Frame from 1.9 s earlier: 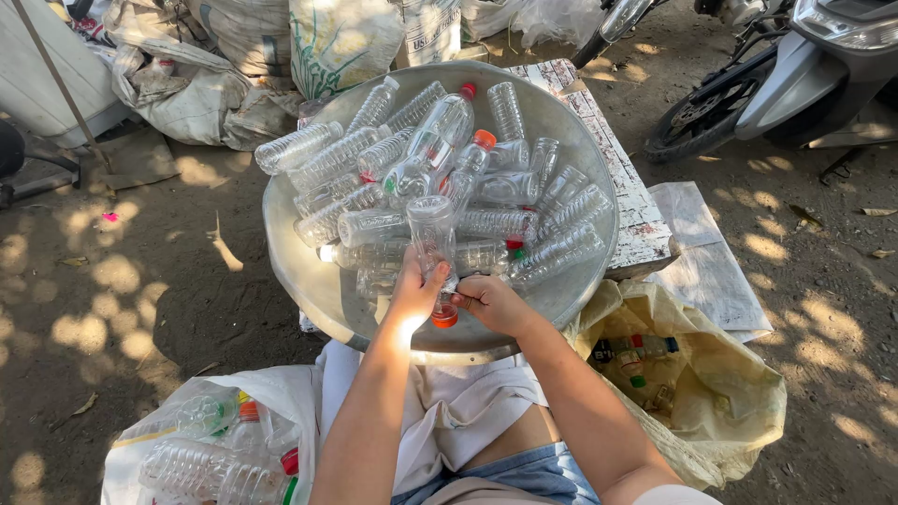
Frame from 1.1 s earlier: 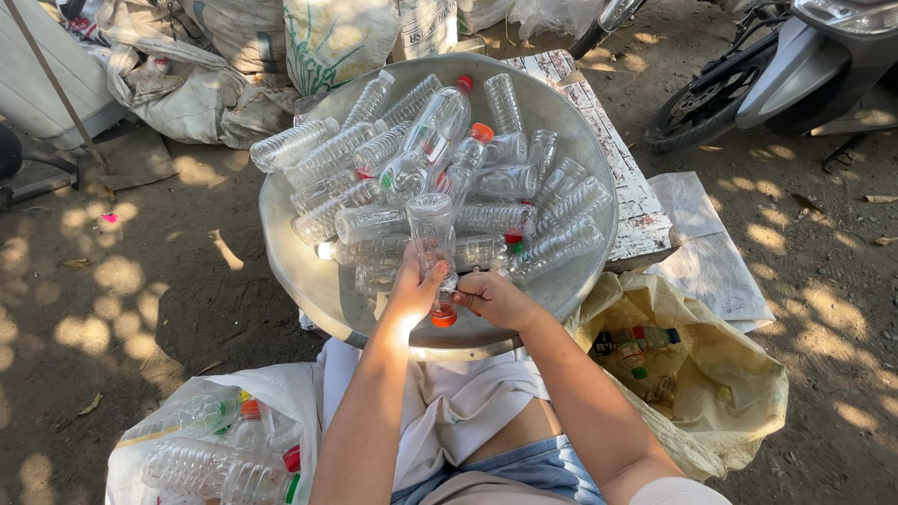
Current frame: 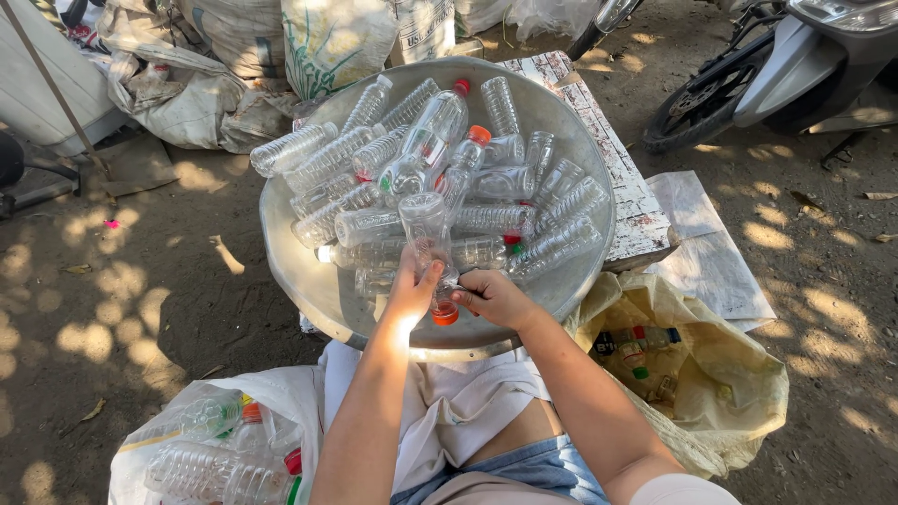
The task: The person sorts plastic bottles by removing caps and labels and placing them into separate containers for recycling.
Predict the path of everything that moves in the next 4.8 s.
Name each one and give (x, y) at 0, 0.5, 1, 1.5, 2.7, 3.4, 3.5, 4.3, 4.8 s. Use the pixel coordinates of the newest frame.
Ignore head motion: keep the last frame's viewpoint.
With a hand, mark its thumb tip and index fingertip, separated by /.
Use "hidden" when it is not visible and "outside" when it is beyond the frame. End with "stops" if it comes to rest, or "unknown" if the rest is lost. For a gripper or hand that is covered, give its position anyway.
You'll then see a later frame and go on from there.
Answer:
clear hourglass bottle with orange cap: (431, 252) (422, 246) (419, 237) (421, 238) (418, 236) (452, 224) (456, 215) (463, 258) (468, 255)
silvery plastic bottle label: (446, 282) (455, 277) (466, 264) (453, 261) (454, 257) (481, 248) (494, 241) (472, 265) (461, 271)
left hand: (440, 261)/(433, 241) (443, 258)/(426, 241) (428, 247)/(404, 229) (454, 262)/(411, 230) (448, 271)/(410, 235) (420, 252)/(393, 218) (432, 250)/(412, 223) (344, 358)/(333, 339) (313, 368)/(311, 346)
right hand: (453, 292)/(474, 311) (454, 287)/(467, 280) (460, 275)/(470, 271) (468, 261)/(475, 261) (473, 254)/(481, 261) (499, 247)/(508, 249) (503, 242)/(515, 241) (481, 252)/(489, 249) (478, 262)/(482, 257)

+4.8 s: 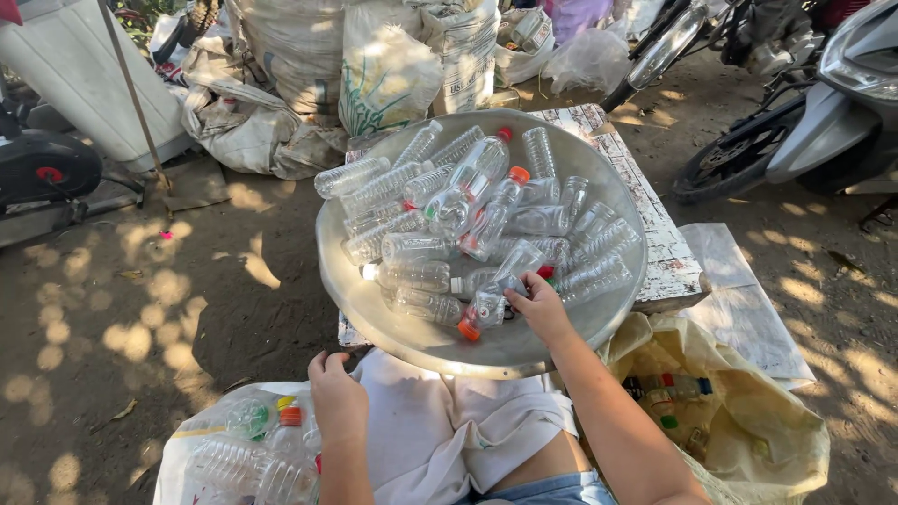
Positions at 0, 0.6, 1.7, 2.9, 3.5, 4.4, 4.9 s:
clear hourglass bottle with orange cap: (501, 286) (505, 291) (498, 310) stops
silvery plastic bottle label: (492, 302) (495, 313) (408, 360) outside outside hidden hidden
left hand: (348, 382)/(348, 360) (426, 191)/(402, 158) (398, 367)/(395, 352) outside outside (314, 487)/(281, 479) (612, 408)/(613, 355)
right hand: (508, 294)/(513, 290) (510, 296)/(517, 300) (416, 360)/(419, 352) outside outside (270, 457)/(235, 463) (580, 302)/(551, 275)

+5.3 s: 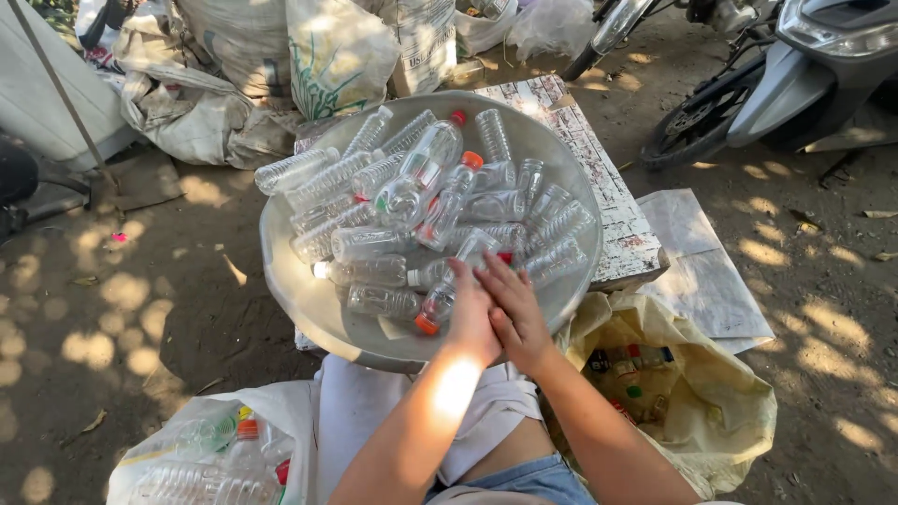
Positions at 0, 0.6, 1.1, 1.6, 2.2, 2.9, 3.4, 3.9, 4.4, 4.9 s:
yellow woven sack: (669, 390) (669, 390) (634, 394) (655, 414) (683, 436) (697, 413) (693, 396) (684, 418) (676, 414) (669, 428)
left hand: (450, 253)/(505, 253) (537, 335)/(555, 312) (583, 452)/(618, 413) (578, 449)/(605, 424) (619, 412)/(614, 420) (620, 407)/(615, 409) (609, 394)/(614, 393) (598, 436)/(593, 439) (603, 479)/(618, 451) (617, 484)/(608, 467)
right hand: (490, 315)/(474, 270) (723, 306)/(689, 273) (591, 470)/(617, 479) (639, 484)/outside (661, 467)/(678, 478) (849, 411)/(855, 404) (880, 388)/(881, 377) (832, 434)/(850, 429) (670, 496)/(661, 493) outside

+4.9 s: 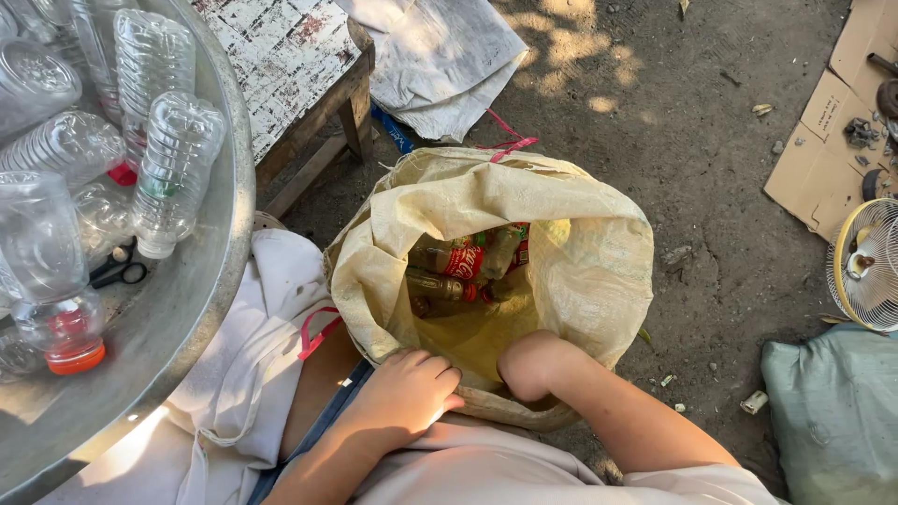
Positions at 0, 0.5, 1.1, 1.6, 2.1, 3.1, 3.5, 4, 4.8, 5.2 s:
small black scissors: (115, 268) (115, 268) (115, 268) (115, 268) (115, 268) (115, 268) (115, 268) hidden hidden (202, 256)
yellow woven sack: (491, 281) (494, 274) (486, 254) stops
small green-capped bottle with white and red label: hidden hidden hidden hidden hidden hidden (380, 298) (50, 307) (53, 326) (8, 342)
left hand: (461, 402)/(447, 388) (465, 390)/(457, 379) (482, 291)/(485, 261) (440, 235)/(427, 224) (440, 238)/(433, 231) (457, 284)/(431, 234) (370, 344)/(323, 283) (54, 313)/(50, 306) (60, 316)/(68, 310) (11, 316)/outside
right hand: (523, 387)/(530, 387) (527, 387)/(535, 387) (499, 309)/(503, 288) (432, 216)/(441, 201) (441, 264)/(451, 241) (455, 277)/(469, 264) (393, 289)/(369, 220) (201, 267)/(201, 245) (191, 281)/(196, 235) (191, 274)/(202, 240)

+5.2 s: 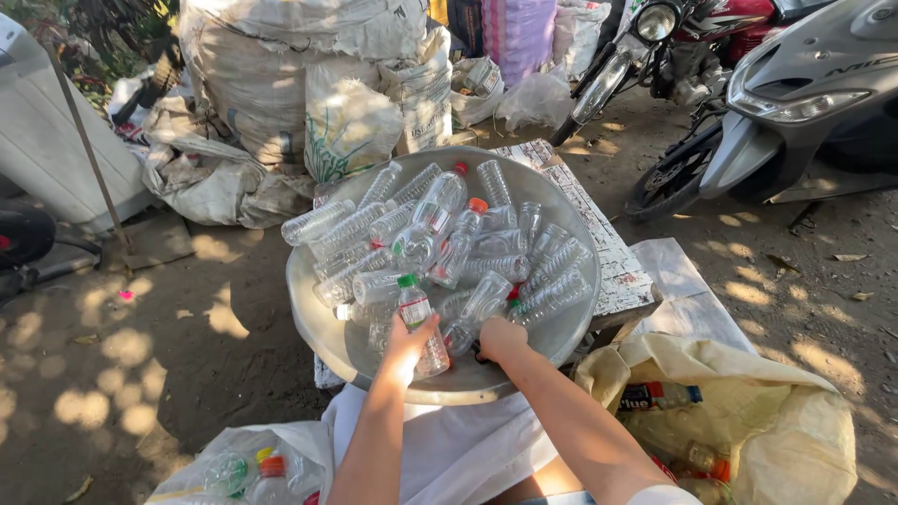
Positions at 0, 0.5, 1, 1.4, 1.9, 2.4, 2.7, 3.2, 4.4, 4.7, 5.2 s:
small black scissors: (481, 351) (497, 336) (495, 351) (496, 349) (496, 349) (496, 349) (494, 346) (531, 321) (459, 347) stops
small green-capped bottle with white and red label: (421, 325) (415, 329) (415, 333) (415, 332) (414, 335) (422, 331) (419, 330) (417, 313) (407, 308) stops
white cloth: (449, 446) (449, 446) (449, 446) (449, 446) (433, 455) (473, 465) stops
left hand: (447, 311)/(417, 310) (439, 313)/(419, 317) (435, 316)/(414, 322) (435, 317)/(416, 323) (434, 319)/(416, 326) (442, 317)/(423, 323) (440, 312)/(421, 319) (427, 301)/(407, 301) (392, 306)/(388, 293) (391, 303)/(377, 292) (395, 306)/(381, 294)
right hand: (479, 353)/(492, 340) (509, 339)/(518, 339) (501, 366)/(507, 344) (483, 390)/(486, 382) (544, 467)/(552, 457) (605, 479)/(597, 464) (499, 339)/(507, 341) (551, 325)/(545, 318) (452, 367)/(470, 351) (457, 364)/(471, 347) (451, 370)/(472, 350)

